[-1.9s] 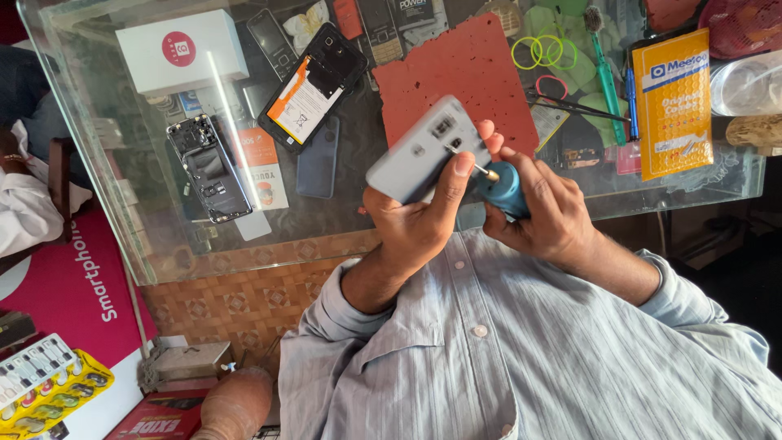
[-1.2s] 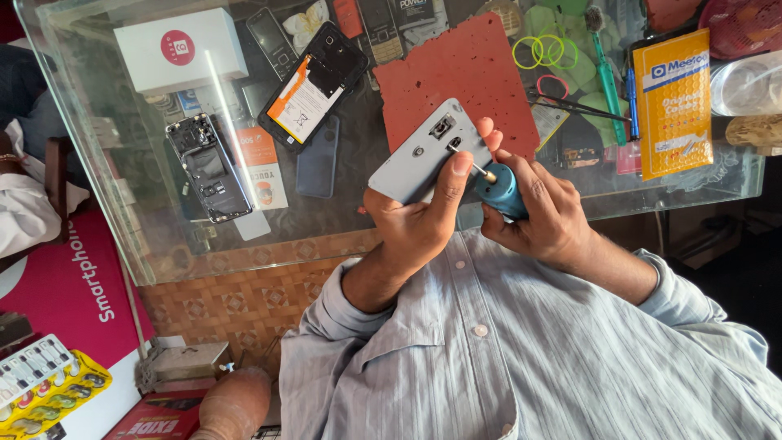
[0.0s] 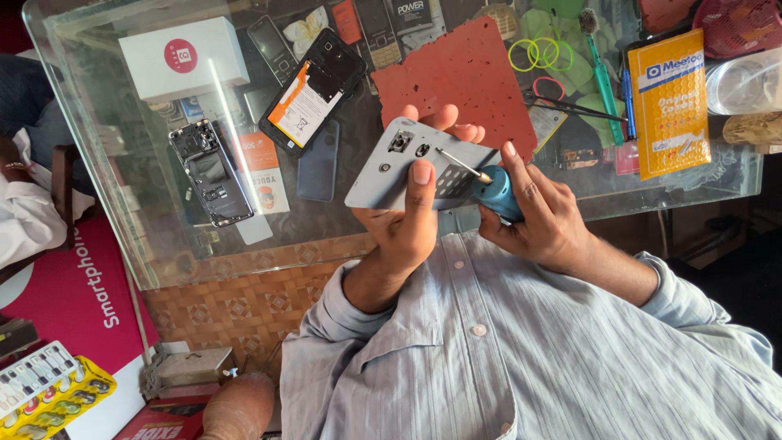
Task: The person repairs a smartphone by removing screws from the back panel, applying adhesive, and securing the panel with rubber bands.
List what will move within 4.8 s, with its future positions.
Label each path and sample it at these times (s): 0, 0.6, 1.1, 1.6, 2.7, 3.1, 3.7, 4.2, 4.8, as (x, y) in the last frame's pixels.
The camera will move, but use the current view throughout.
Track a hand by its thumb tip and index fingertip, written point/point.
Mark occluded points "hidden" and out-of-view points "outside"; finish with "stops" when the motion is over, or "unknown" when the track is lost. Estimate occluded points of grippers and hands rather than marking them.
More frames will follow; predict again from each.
blue rotary tool: (499, 193) (503, 189) (495, 189) (500, 186) (515, 181) (532, 173) (527, 172) (534, 168) (541, 164)
left hand: (426, 164)/(411, 114) (400, 142)/(397, 102) (420, 149)/(428, 110) (428, 152)/(428, 120) (441, 153)/(434, 120) (444, 153)/(439, 121) (441, 145)/(440, 132) (437, 147)/(432, 119) (439, 148)/(442, 126)
right hand: (483, 206)/(512, 144) (494, 219)/(500, 151) (488, 204)/(504, 150) (487, 203)/(505, 149) (505, 195)/(523, 138) (521, 187)/(534, 127) (524, 197)/(522, 125) (528, 180)/(535, 123) (531, 175)/(542, 119)

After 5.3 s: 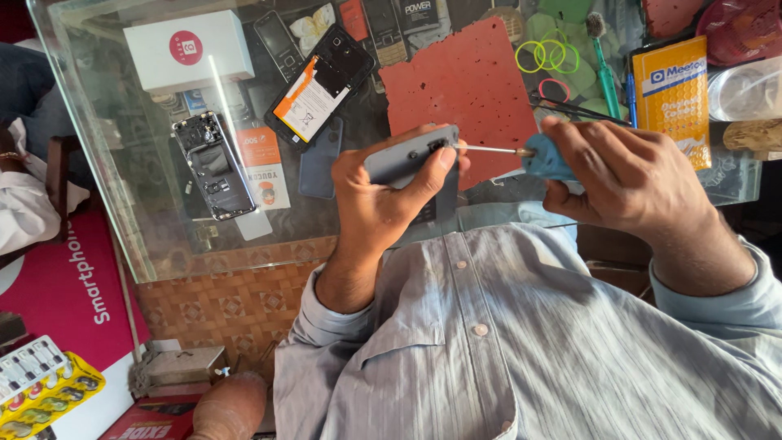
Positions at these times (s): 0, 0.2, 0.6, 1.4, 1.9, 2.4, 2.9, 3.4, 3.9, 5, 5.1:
gray phone back panel: (420, 175) (420, 179) (421, 180) (420, 180) (422, 181) (423, 184) (431, 191) (425, 180) stops
blue rotary tool: (555, 159) (556, 159) (560, 159) (564, 155) (579, 143) (580, 142) (583, 133) (575, 142) stops
left hand: (446, 152)/(449, 129) (451, 155)/(454, 140) (450, 156)/(452, 138) (447, 156)/(447, 138) (451, 161)/(453, 148) (454, 164)/(458, 153) (463, 167)/(466, 153) (448, 155)/(451, 128) stops
right hand: (546, 170)/(550, 114) (548, 169)/(555, 114) (546, 169)/(555, 113) (549, 169)/(565, 111) (564, 168)/(570, 97) (562, 167)/(573, 96) (569, 153)/(578, 89) (560, 162)/(574, 95) (563, 160)/(574, 98) (564, 156)/(568, 96) (562, 154)/(567, 96)

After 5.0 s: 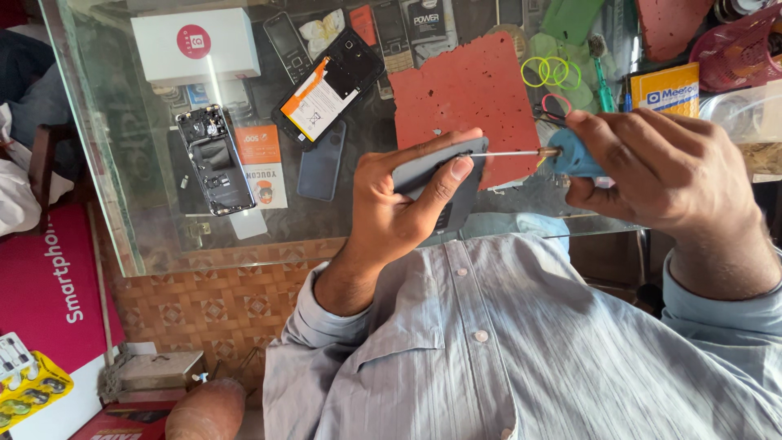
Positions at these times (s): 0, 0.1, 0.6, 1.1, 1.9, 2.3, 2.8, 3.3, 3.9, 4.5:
gray phone back panel: (442, 177) (440, 181) (440, 179) (436, 173) (439, 152) (437, 148) (434, 147) (434, 143) stops
blue rotary tool: (579, 155) (579, 155) (579, 153) (569, 155) (504, 183) (492, 191) stops
left hand: (467, 163)/(472, 135) (463, 161)/(469, 136) (463, 163)/(465, 133) (462, 160)/(465, 124) (443, 138)/(444, 106) (439, 140)/(441, 105) (439, 143)/(446, 107) (445, 144)/(440, 99) (435, 142)/(430, 93) (433, 147)/(431, 97)
right hand: (570, 168)/(580, 110) (569, 165)/(578, 110) (565, 166)/(584, 107) (559, 163)/(575, 110) (496, 200)/(516, 146) (481, 201)/(504, 151) (476, 202)/(500, 147) (473, 202)/(504, 136) (473, 204)/(499, 144) (477, 203)/(502, 143)

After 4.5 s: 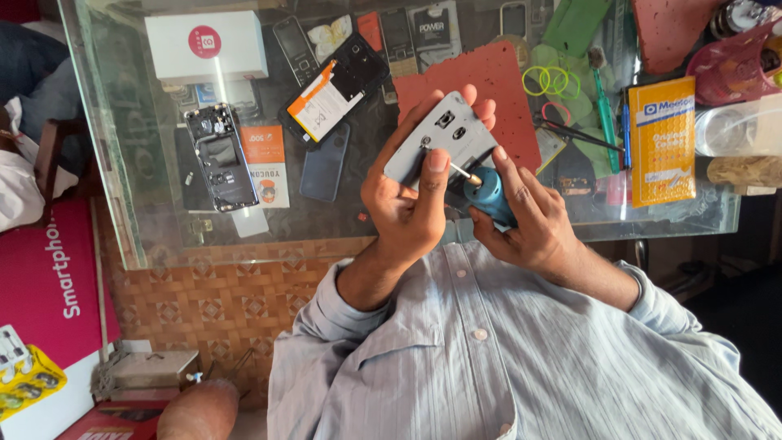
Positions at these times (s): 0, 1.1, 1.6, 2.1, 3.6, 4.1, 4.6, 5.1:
gray phone back panel: (441, 144) (453, 177) (449, 188) (450, 189) (453, 189) (453, 187) (449, 194) (454, 136)
blue rotary tool: (490, 198) (559, 154) (564, 161) (564, 164) (569, 165) (570, 164) (564, 155) (538, 176)
left hand: (441, 151)/(440, 103) (459, 152)/(458, 120) (458, 163)/(462, 127) (454, 164)/(459, 134) (458, 164)/(465, 141) (454, 167)/(465, 138) (421, 148)/(448, 126) (404, 117)/(398, 107)
right hand: (479, 208)/(505, 150) (557, 171)/(556, 110) (556, 180)/(561, 118) (562, 183)/(561, 125) (563, 183)/(568, 122) (563, 182)/(566, 124) (556, 165)/(567, 104) (526, 194)/(543, 141)

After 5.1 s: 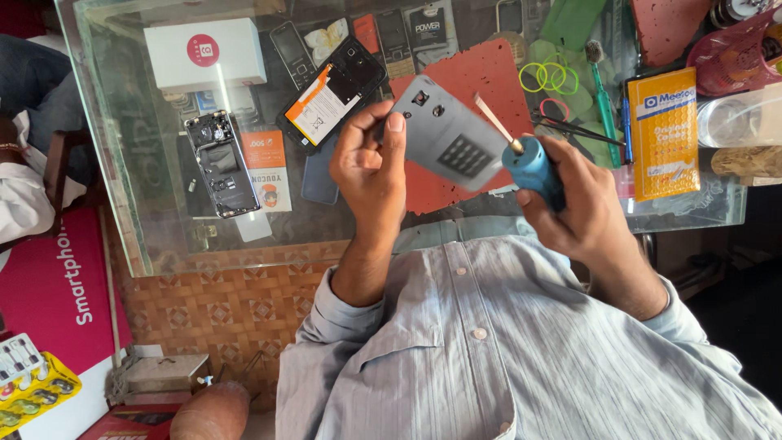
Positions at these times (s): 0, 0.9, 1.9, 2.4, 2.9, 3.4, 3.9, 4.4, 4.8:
gray phone back panel: (447, 134) (503, 111) (507, 112) (503, 118) (507, 86) (514, 90) (503, 82) (509, 95) (506, 90)
blue rotary tool: (533, 172) (489, 200) (498, 196) (506, 190) (484, 202) (481, 202) (490, 193) stops
left hand: (396, 118)/(390, 108) (421, 159)/(419, 134) (422, 167)/(409, 131) (423, 168)/(410, 135) (424, 160)/(415, 125) (425, 161)/(422, 131) (428, 158)/(415, 122) (432, 155)/(428, 138) (431, 148)/(428, 129)
right hand: (521, 191)/(536, 137) (481, 213)/(496, 162) (489, 206)/(508, 161) (497, 199)/(516, 156) (471, 214)/(491, 163) (469, 211)/(489, 161) (476, 202)/(497, 155) stops

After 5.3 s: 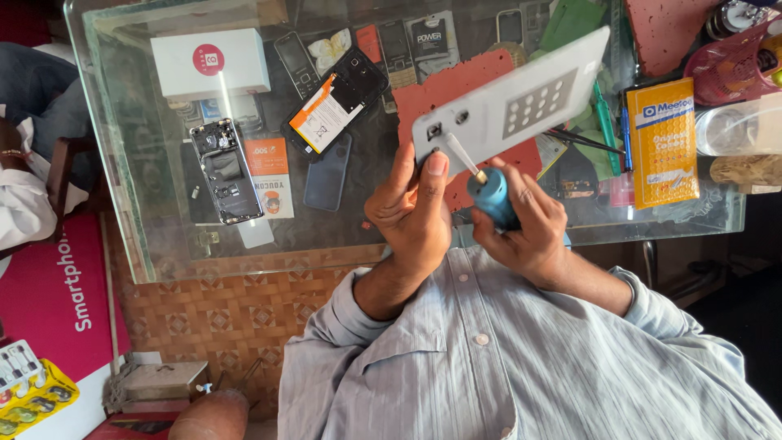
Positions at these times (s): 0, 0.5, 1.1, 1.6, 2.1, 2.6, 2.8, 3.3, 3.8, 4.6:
gray phone back panel: (511, 106) (512, 114) (506, 116) (454, 155) (473, 164) stops
blue rotary tool: (494, 198) (498, 194) (507, 187) (583, 158) (533, 229) (512, 256) (517, 265) (571, 199) (635, 105) (642, 129)
black phone with orange and white battery: (334, 104) (334, 104) (334, 104) (334, 104) (334, 104) (334, 104) (334, 104) (334, 104) (346, 94) (450, 147)
left hand: (437, 164)/(423, 133) (441, 169)/(430, 140) (439, 167)/(425, 134) (414, 147)/(403, 121) (460, 225)/(461, 193) (439, 258)/(424, 254) (395, 238)/(380, 246) (442, 195)/(428, 147) (353, 135)/(311, 67) (440, 165)/(429, 129)
right hand: (481, 206)/(502, 157) (484, 202)/(509, 156) (492, 194)/(519, 151) (566, 168)/(593, 120) (511, 239)/(513, 221) (491, 265)/(492, 258) (497, 272)/(497, 262) (549, 195)/(549, 190) (622, 118)/(655, 75) (676, 87)/(710, 62)

